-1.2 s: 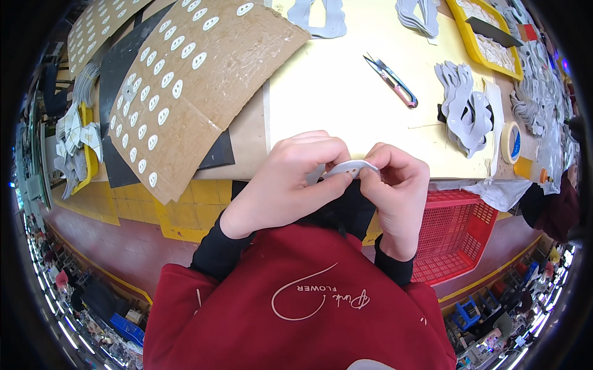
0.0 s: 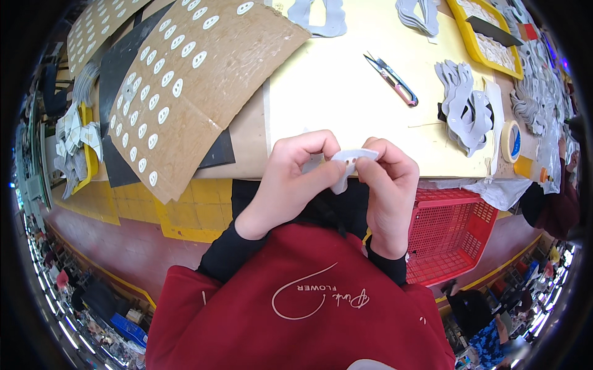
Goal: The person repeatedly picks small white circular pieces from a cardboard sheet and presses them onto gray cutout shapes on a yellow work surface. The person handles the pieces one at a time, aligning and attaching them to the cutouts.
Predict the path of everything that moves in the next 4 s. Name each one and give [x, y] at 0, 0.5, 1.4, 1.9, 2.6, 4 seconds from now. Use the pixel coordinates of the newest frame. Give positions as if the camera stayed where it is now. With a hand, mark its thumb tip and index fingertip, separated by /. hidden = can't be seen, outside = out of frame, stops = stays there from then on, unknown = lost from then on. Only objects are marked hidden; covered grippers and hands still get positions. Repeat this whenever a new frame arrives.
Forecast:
gray fabric cutout: [348, 163] [358, 158] [420, 93] [463, 105] stops
gray fabric cutout: [318, 18] [318, 18] [318, 18] [318, 18] [323, 3] [332, 134]
left hand: [347, 166]/[341, 174] [348, 165]/[340, 178] [309, 138]/[310, 149] [242, 141]/[249, 137] [138, 180]/[139, 176] [174, 177]/[164, 175]
right hand: [354, 157]/[358, 170] [346, 167]/[347, 176] [471, 82]/[440, 77] [488, 132]/[487, 143] [354, 16]/[354, 13] [229, 193]/[196, 172]

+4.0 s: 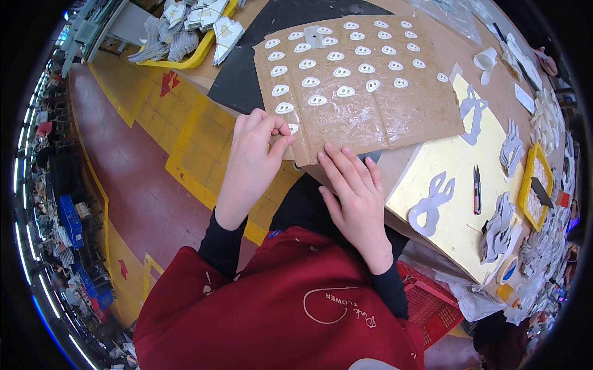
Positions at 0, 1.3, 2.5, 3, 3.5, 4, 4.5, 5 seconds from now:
small white oval piece: [291, 129] [276, 110] [434, 211] [432, 212] [427, 209] [420, 197] [437, 222] [445, 214]
wooden toothpick: [473, 228] [473, 228] [427, 217] [436, 224] [447, 226] [459, 224] [465, 230] [465, 230]
left hand: [290, 140]/[281, 130] [265, 114]/[266, 112] [423, 206]/[415, 214] [423, 207]/[414, 216] [420, 205]/[411, 212] [416, 196]/[418, 187] [433, 225]/[437, 202] [421, 202]/[420, 190]
right hand: [328, 189]/[323, 155] [327, 197]/[329, 170] [422, 224]/[430, 225] [431, 230]/[435, 228] [443, 234]/[445, 227] [458, 233]/[461, 232] [433, 226]/[446, 215] [441, 213]/[451, 206]

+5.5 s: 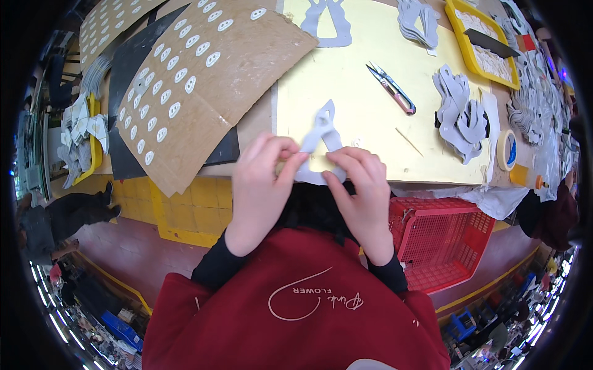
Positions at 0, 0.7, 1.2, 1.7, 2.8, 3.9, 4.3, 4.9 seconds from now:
gray fabric cutout: [322, 141] [335, 168] [355, 167] [359, 156] stops
left hand: [302, 158]/[291, 154] [330, 149]/[329, 142] [346, 157]/[348, 150] [349, 146]/[345, 138] [345, 146]/[342, 141] [346, 143]/[348, 136] [347, 147]/[350, 139] [345, 148]/[351, 136]
right hand: [332, 174]/[333, 158] [336, 199]/[333, 188] [351, 176]/[358, 160] [360, 165]/[364, 166] [358, 160]/[367, 167] [359, 156]/[367, 165] [358, 156]/[367, 161] [360, 159]/[364, 153]

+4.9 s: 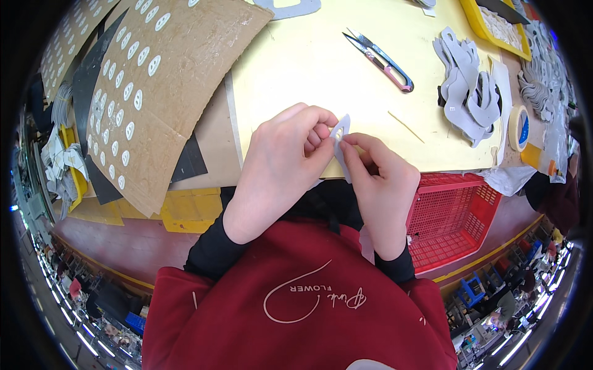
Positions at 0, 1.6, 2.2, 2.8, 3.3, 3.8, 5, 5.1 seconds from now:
left hand: [326, 139]/[332, 123] [324, 136]/[324, 123] [325, 137]/[321, 123] [325, 127]/[326, 117] [321, 126]/[320, 123] [321, 125]/[321, 122] [324, 132]/[324, 123] [329, 130]/[326, 122]
right hand: [347, 148]/[350, 140] [342, 142]/[349, 139] [339, 143]/[348, 144] [344, 143]/[349, 141] [345, 146]/[349, 127] [344, 147]/[346, 134] [346, 150]/[347, 140] [348, 150]/[349, 140]

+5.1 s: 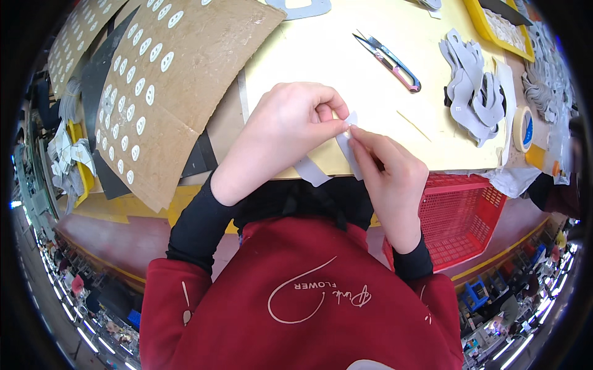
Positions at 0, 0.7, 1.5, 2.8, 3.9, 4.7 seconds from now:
gray fabric cutout: [346, 147] [347, 147] [359, 171] [346, 170] [346, 186] [346, 185]
small white oval piece: [347, 132] [349, 131] [364, 152] [346, 162] [347, 183] [347, 181]
left hand: [338, 123]/[335, 116] [340, 118]/[336, 113] [342, 164]/[349, 140] [337, 164]/[336, 170] [336, 190]/[332, 194] [338, 180]/[330, 188]
right hand: [356, 143]/[357, 133] [357, 145]/[359, 132] [359, 184]/[382, 151] [350, 174]/[355, 178] [351, 186]/[348, 198] [353, 176]/[344, 194]

